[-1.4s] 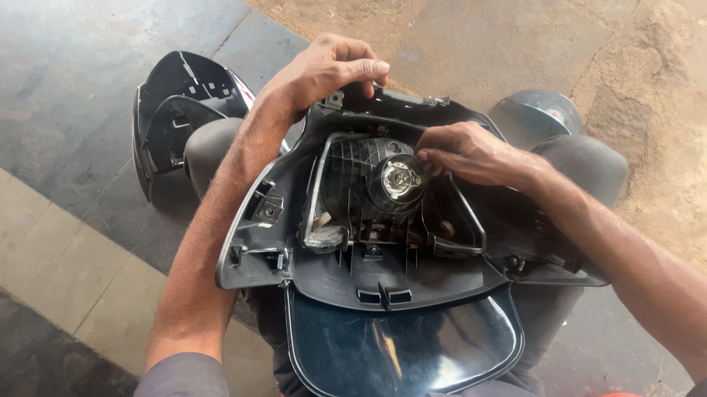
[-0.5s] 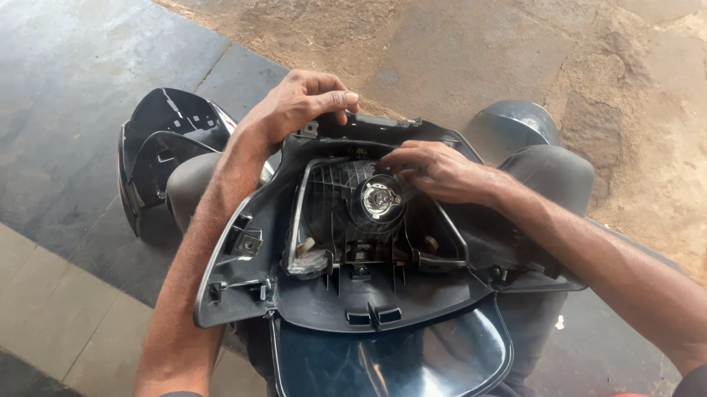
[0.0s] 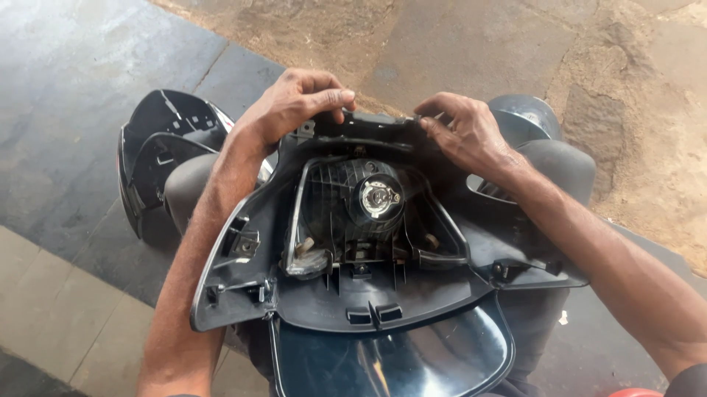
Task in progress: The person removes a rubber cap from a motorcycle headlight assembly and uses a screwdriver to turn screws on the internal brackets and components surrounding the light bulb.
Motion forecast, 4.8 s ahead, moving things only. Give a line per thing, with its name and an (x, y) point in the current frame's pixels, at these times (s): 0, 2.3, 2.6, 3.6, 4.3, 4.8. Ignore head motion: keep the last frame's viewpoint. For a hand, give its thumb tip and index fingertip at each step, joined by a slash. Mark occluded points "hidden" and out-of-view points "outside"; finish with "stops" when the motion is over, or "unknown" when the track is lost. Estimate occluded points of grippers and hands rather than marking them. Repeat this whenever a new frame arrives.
black motorcycle headlight assembly: (368, 251) (432, 244) (443, 256) (379, 253) stops
green-handled screwdriver: hidden (548, 232) outside (421, 180) (421, 171) (414, 172)
left hand: (349, 97)/(348, 106) (371, 140)/(400, 92) (385, 159)/(404, 93) (336, 95)/(341, 115) (343, 94)/(348, 112) (345, 93)/(350, 111)
right hand: (425, 122)/(420, 113) (540, 234)/(539, 245) (701, 220)/(689, 208) (420, 180)/(413, 180) (420, 173)/(418, 178) (419, 163)/(412, 176)

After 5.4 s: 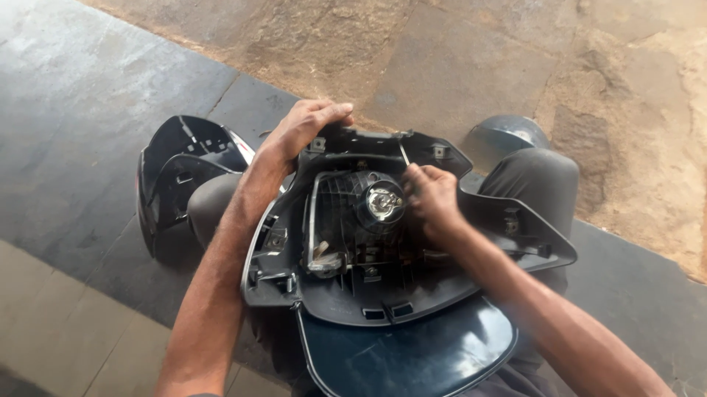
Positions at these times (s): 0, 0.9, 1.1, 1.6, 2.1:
green-handled screwdriver: (410, 169) (419, 178) (438, 182) (335, 206) (320, 220)
left hand: (344, 107)/(348, 124) (347, 106)/(351, 120) (350, 103)/(355, 120) (354, 100)/(358, 116) (354, 111)/(363, 113)
right hand: (410, 168)/(405, 178) (419, 168)/(410, 181) (436, 177)/(428, 183) (297, 232)/(297, 206) (296, 235)/(291, 211)

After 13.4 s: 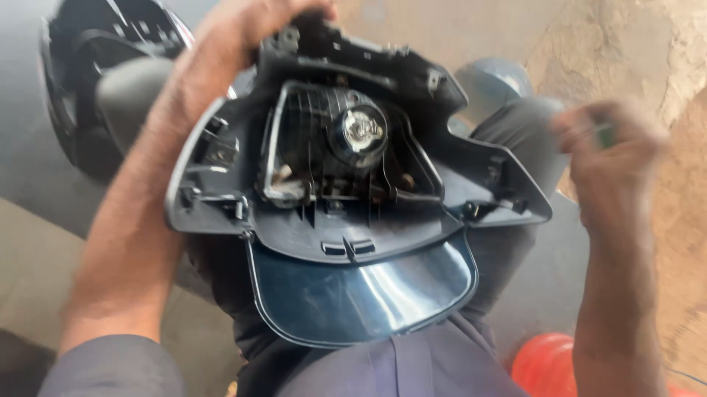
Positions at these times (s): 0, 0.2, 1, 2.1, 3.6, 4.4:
black motorcycle headlight assembly: hidden hidden (347, 194) (338, 129) (363, 193) (367, 193)
green-handled screwdriver: (604, 135) (518, 129) hidden hidden (544, 202) (446, 3)
right hand: (557, 116)/(559, 127) (482, 126)/(498, 116) (430, 102)/(422, 87) (475, 91)/(471, 87) (489, 117)/(530, 101) outside

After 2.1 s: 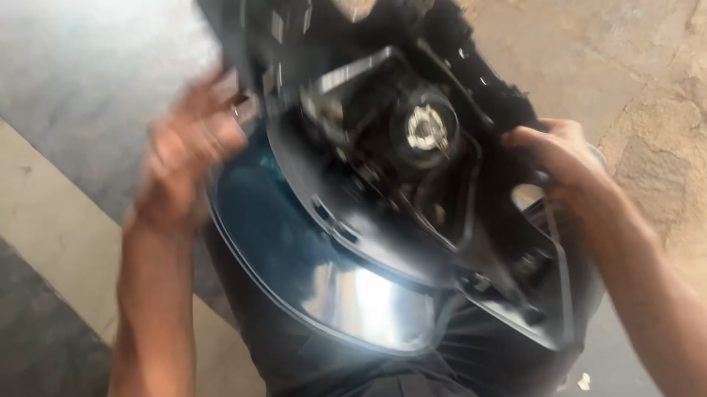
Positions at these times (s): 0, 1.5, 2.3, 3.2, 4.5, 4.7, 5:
black motorcycle headlight assembly: (387, 176) (405, 225) (407, 220) (397, 213) stops
green-handled screwdriver: hidden (588, 242) (464, 79) (484, 118) (485, 141) (480, 142) (476, 147)
left hand: (232, 138)/(231, 79) (340, 58)/(332, 104) (329, 33)/(331, 80) (324, 31)/(330, 76) (316, 54)/(333, 58) (315, 68)/(332, 42) (315, 51)/(335, 70)
right hand: (507, 142)/(504, 139) (521, 163)/(562, 149) (470, 38)/(471, 30) (495, 89)/(500, 78) (495, 123)/(502, 111) (491, 125)/(497, 113) (482, 135)/(486, 118)

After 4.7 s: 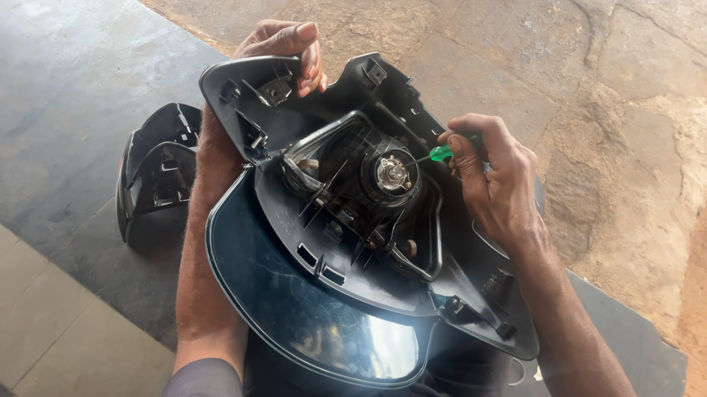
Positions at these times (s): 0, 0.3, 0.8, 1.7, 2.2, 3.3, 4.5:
black motorcycle headlight assembly: (357, 213) (355, 215) (357, 212) (370, 201) (359, 216) (367, 205) (374, 230)
green-handled screwdriver: (442, 153) (437, 157) (443, 161) (457, 165) (522, 242) hidden hidden
left hand: (287, 58)/(306, 36) (289, 43)/(308, 66) (299, 31)/(305, 77) (235, 79)/(251, 52) (241, 76)/(269, 48) (242, 65)/(269, 47) (355, 45)/(345, 85)
right hand: (452, 138)/(458, 127) (443, 145)/(448, 131) (457, 144)/(460, 132) (446, 117)/(432, 105) (428, 258)/(423, 250) (353, 158)/(347, 150) (353, 157)/(344, 143)

